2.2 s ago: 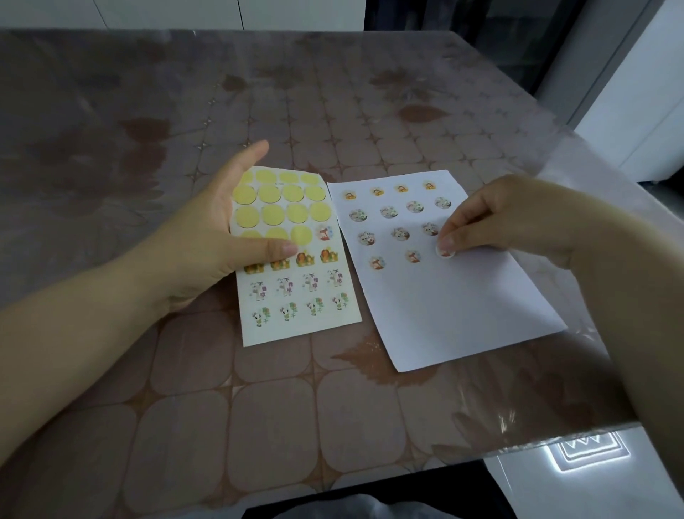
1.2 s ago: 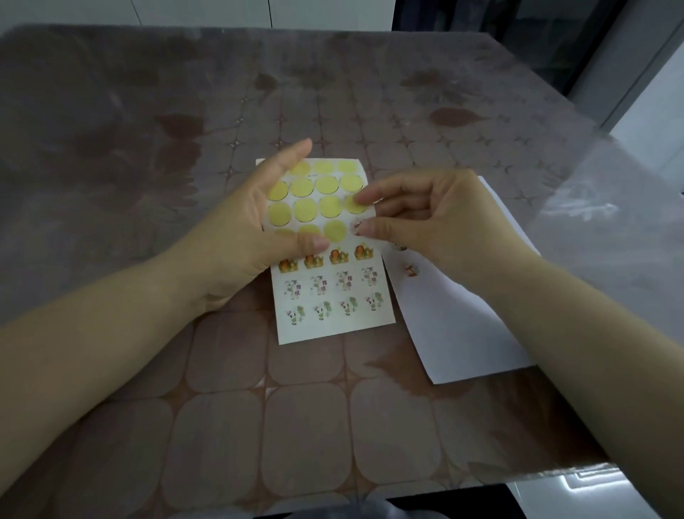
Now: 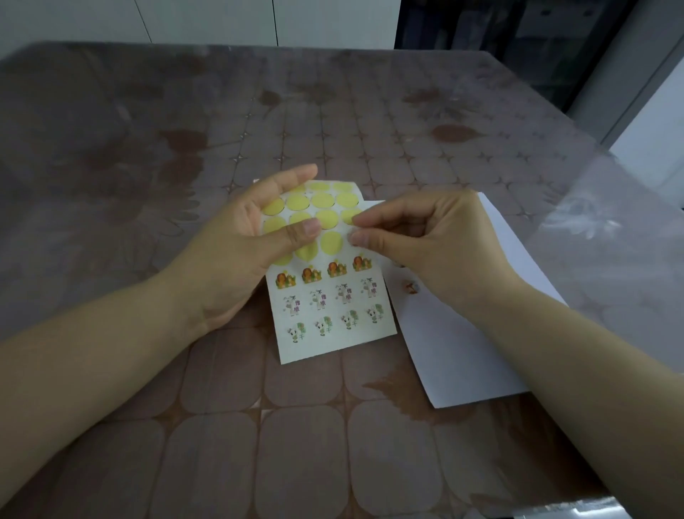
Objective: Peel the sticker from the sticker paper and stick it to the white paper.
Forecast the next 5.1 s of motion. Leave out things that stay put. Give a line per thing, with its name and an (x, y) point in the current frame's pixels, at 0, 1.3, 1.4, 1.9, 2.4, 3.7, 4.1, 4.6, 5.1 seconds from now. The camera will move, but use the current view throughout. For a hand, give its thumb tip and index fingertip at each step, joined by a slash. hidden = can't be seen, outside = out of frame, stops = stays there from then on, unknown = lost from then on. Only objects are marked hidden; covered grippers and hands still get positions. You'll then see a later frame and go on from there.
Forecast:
sticker sheet with yellow circles: (325, 268) (327, 277) (335, 278) (332, 279) (328, 279) (338, 254) (329, 243) stops
round red and white sticker: (354, 238) (358, 247) (360, 244) (358, 243) (373, 223) (514, 273) stops
round orange picture sticker: (285, 280) (284, 286) (293, 285) hidden hidden (303, 269) (292, 254) (300, 245) (302, 242)
round orange picture sticker: (311, 275) (310, 279) (319, 278) hidden hidden (328, 262) (317, 254) (323, 247) (330, 240)
round orange picture sticker: (337, 269) (336, 274) (344, 273) (343, 273) (344, 283) (353, 258) (353, 252) (353, 246) (353, 241)
round orange picture sticker: (362, 263) (362, 269) (369, 265) (366, 266) (365, 280) (377, 253) hidden hidden hidden
round pink floral sticker: (291, 305) (288, 309) (298, 306) (297, 309) (296, 313) (308, 291) (293, 277) (301, 269) (306, 265)
round pink floral sticker: (317, 299) (315, 301) (326, 300) (325, 303) (322, 310) (333, 286) (319, 277) (325, 272) hidden
left hand: (321, 230)/(327, 168) (336, 242)/(323, 160) (354, 279)/(321, 163) (351, 292)/(321, 151) (349, 296)/(318, 150) (323, 248)/(287, 129) (307, 218)/(289, 138) (303, 208)/(278, 121) (295, 212)/(281, 146)
right hand: (351, 237)/(353, 220) (350, 239)/(355, 239) (356, 238)/(360, 238) (355, 233)/(359, 236) (369, 212)/(374, 217) (498, 273)/(515, 242) (318, 258)/(327, 235) (304, 235)/(318, 209) (296, 238)/(294, 220)

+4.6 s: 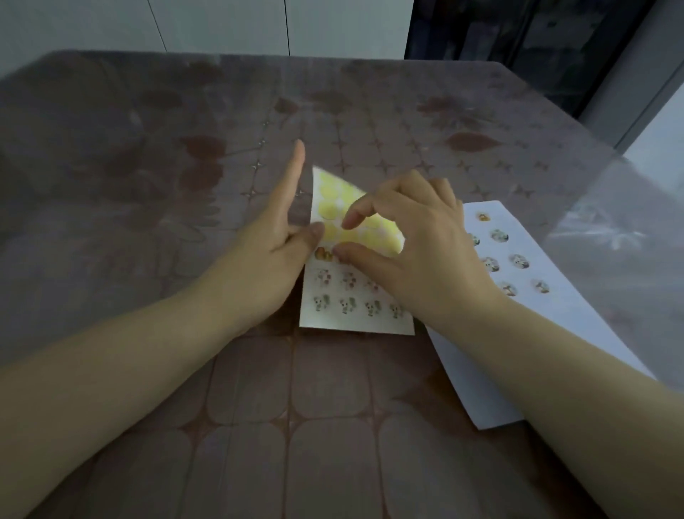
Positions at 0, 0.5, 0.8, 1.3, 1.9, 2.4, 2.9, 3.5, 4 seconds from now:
sticker sheet with yellow circles: (353, 255) (352, 251) (353, 249) (357, 249) (354, 245) (317, 193) (332, 198) (335, 201) (341, 204)
white paper: (518, 297) (518, 297) (518, 297) (518, 297) (518, 297) (518, 297) (518, 297) (518, 297) (486, 304)
round orange picture sticker: (324, 254) (326, 250) (329, 251) (340, 251) (334, 249) (479, 285) (456, 325) (455, 333) (437, 316)
round orange picture sticker: (377, 255) (376, 249) (380, 249) (393, 244) (360, 214) (335, 192) (349, 202) (351, 203) (355, 208)
round orange picture sticker: hidden hidden hidden hidden (394, 243) (356, 186) (371, 197) (374, 199) (378, 204)
round pink floral sticker: (324, 277) (328, 274) (332, 271) (338, 270) hidden hidden hidden hidden (315, 235)
round pink floral sticker: (348, 280) hidden hidden hidden (361, 269) (324, 219) (333, 230) stops
left hand: (328, 216)/(305, 129) (319, 220)/(305, 154) (321, 220)/(315, 158) (347, 223)/(332, 159) (348, 279)/(346, 188) (313, 227)/(284, 141) (323, 238)/(299, 145) (324, 238)/(297, 144) (326, 235)/(298, 137)
right hand: (329, 243)/(342, 217) (321, 246)/(319, 228) (325, 243)/(324, 234) (340, 246)/(342, 248) (334, 238)/(340, 243) (475, 284)/(468, 283) (443, 319)/(450, 323) (439, 334)/(454, 323) (442, 384)/(429, 245)

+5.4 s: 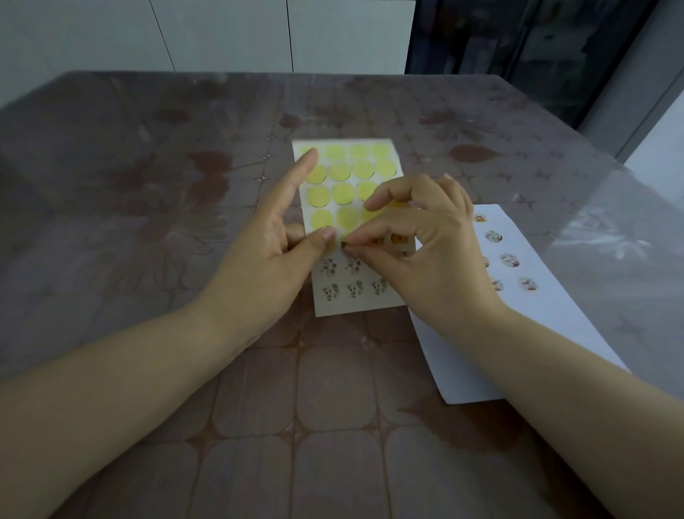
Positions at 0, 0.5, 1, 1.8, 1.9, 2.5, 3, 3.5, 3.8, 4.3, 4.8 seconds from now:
sticker sheet with yellow circles: (353, 225) (352, 244) (353, 246) (359, 249) (359, 249) (358, 245) (346, 251) (342, 249) (340, 253) (340, 256) (348, 267)
round orange picture sticker: (349, 245) (348, 249) (479, 273) (475, 313) stops
round orange picture sticker: (376, 241) (371, 246) (367, 250) (373, 256) (374, 256) (373, 250) (361, 246) (358, 249) (349, 251) (349, 257) (358, 259)
round orange picture sticker: (400, 239) (393, 241) (389, 249) (396, 254) (396, 254) (397, 248) (385, 241) (384, 246) hidden hidden hidden
round pink floral sticker: (328, 266) (322, 270) (321, 275) (324, 278) (324, 279) (325, 275) (319, 278) (315, 284) (308, 283) (308, 283) hidden
round pink floral sticker: (353, 264) (348, 268) (345, 273) (349, 278) (349, 278) (351, 274) (344, 272) (341, 276) (332, 277) (332, 278) hidden
left hand: (340, 227)/(323, 144) (330, 233)/(316, 158) (328, 235)/(317, 165) (335, 239)/(326, 165) (336, 239)/(326, 165) (336, 237)/(327, 162) (345, 239)/(343, 162) (345, 232)/(351, 177) (342, 234)/(343, 183) (340, 240)/(342, 189) (378, 297)/(351, 187)
right hand: (342, 236)/(342, 235) (347, 250)/(350, 241) (473, 265)/(460, 258) (460, 300)/(465, 302) (459, 304)/(466, 303) (390, 231)/(401, 227) (353, 245)/(360, 221) (349, 247)/(355, 231) (355, 246)/(356, 240) (352, 253)/(346, 242) (357, 249)/(363, 251)

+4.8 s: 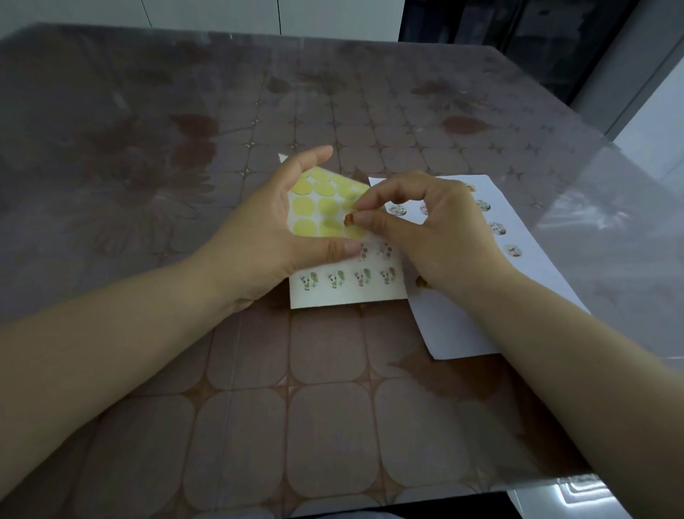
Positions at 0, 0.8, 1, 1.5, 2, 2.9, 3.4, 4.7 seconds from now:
sticker sheet with yellow circles: (340, 230) (343, 227) (342, 226) (342, 224) (336, 212) (342, 209) (338, 197) (348, 226)
round orange picture sticker: (351, 219) (495, 273) stops
round orange picture sticker: hidden (379, 227) (380, 226) (380, 226) (375, 210) (383, 208) (382, 209) (386, 215)
left hand: (370, 258)/(344, 150) (359, 253)/(349, 145) (359, 251)/(346, 144) (369, 254)/(349, 146) (366, 241)/(325, 119) (360, 229)/(351, 129) (357, 232)/(376, 197) (359, 246)/(374, 204)
right hand: (349, 212)/(355, 213) (481, 265)/(487, 265) (480, 266)/(488, 270) (485, 212)/(502, 216) (372, 215)/(372, 194) (378, 214)/(382, 189) (377, 213)/(381, 185) (381, 206)/(389, 204)

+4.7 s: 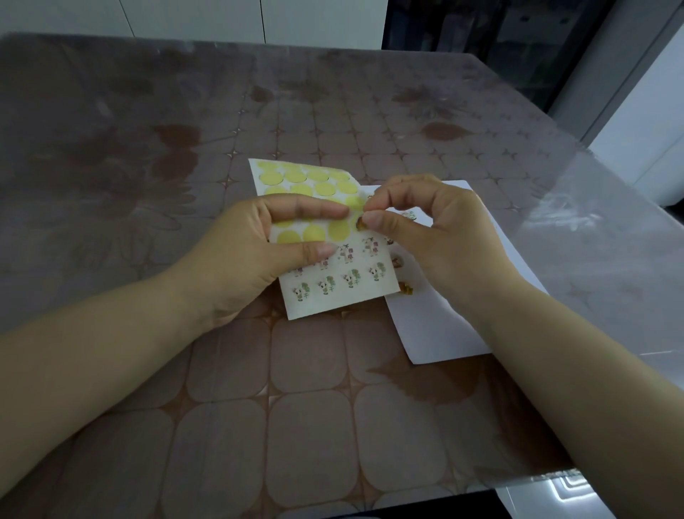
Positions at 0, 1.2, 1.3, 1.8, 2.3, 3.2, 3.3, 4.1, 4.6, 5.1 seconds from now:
sticker sheet with yellow circles: (326, 235) (320, 251) (320, 252) (321, 252) (321, 249) (321, 220) (322, 219) (327, 225) (322, 229) (329, 229)
round orange picture sticker: (362, 224) (356, 242) (356, 245) (357, 248) (442, 214) (502, 278) (501, 279) stops
round pink floral sticker: hidden hidden hidden hidden hidden (304, 254) (304, 254) (302, 236) (305, 237) (313, 236)
round pink floral sticker: hidden hidden hidden hidden hidden (324, 245) (325, 243) (327, 235) (334, 232) (341, 230)
left hand: (337, 255)/(351, 213) (341, 287)/(356, 233) (341, 287)/(357, 234) (342, 289)/(358, 233) (348, 293)/(352, 230) (308, 235)/(303, 126) (308, 237)/(301, 126) (298, 215)/(289, 140) (304, 213)/(305, 140) (306, 219)/(309, 147)
right hand: (358, 215)/(365, 213) (353, 233)/(351, 224) (352, 236)/(352, 233) (355, 230)/(355, 237) (433, 205)/(433, 207) (493, 282)/(495, 253) (491, 281)/(496, 253) (300, 257)/(312, 215) (301, 231)/(303, 210) (307, 228)/(304, 225)

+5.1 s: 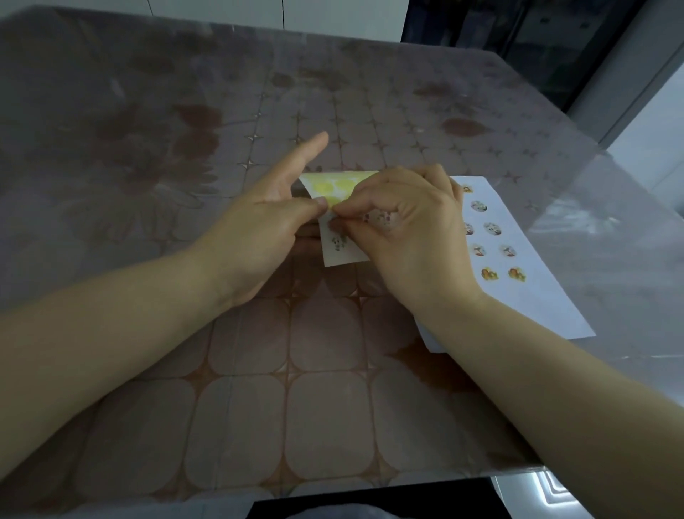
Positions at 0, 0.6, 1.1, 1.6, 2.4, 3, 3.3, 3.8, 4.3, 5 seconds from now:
round pink floral sticker: (338, 219) (352, 197) (443, 300) (435, 306) stops
round pink floral sticker: (363, 216) (349, 220) (345, 208) (346, 207) (357, 216) (355, 224) (352, 225) (360, 230) (361, 232) (473, 299)
left hand: (330, 203)/(337, 131) (323, 198)/(324, 126) (315, 190)/(319, 126) (315, 191)/(319, 127) (328, 198)/(333, 127) (341, 204)/(352, 136) (343, 201)/(342, 139) (356, 256)/(376, 199) (355, 268)/(367, 181) (353, 245)/(360, 149)
right hand: (331, 212)/(329, 208) (349, 192)/(359, 194) (427, 292)/(431, 293) (418, 296)/(426, 299) (357, 212)/(366, 195) (352, 216)/(348, 206) (352, 214)/(348, 215) (361, 225)/(365, 225) (356, 223)/(362, 227) (458, 293)/(465, 294)

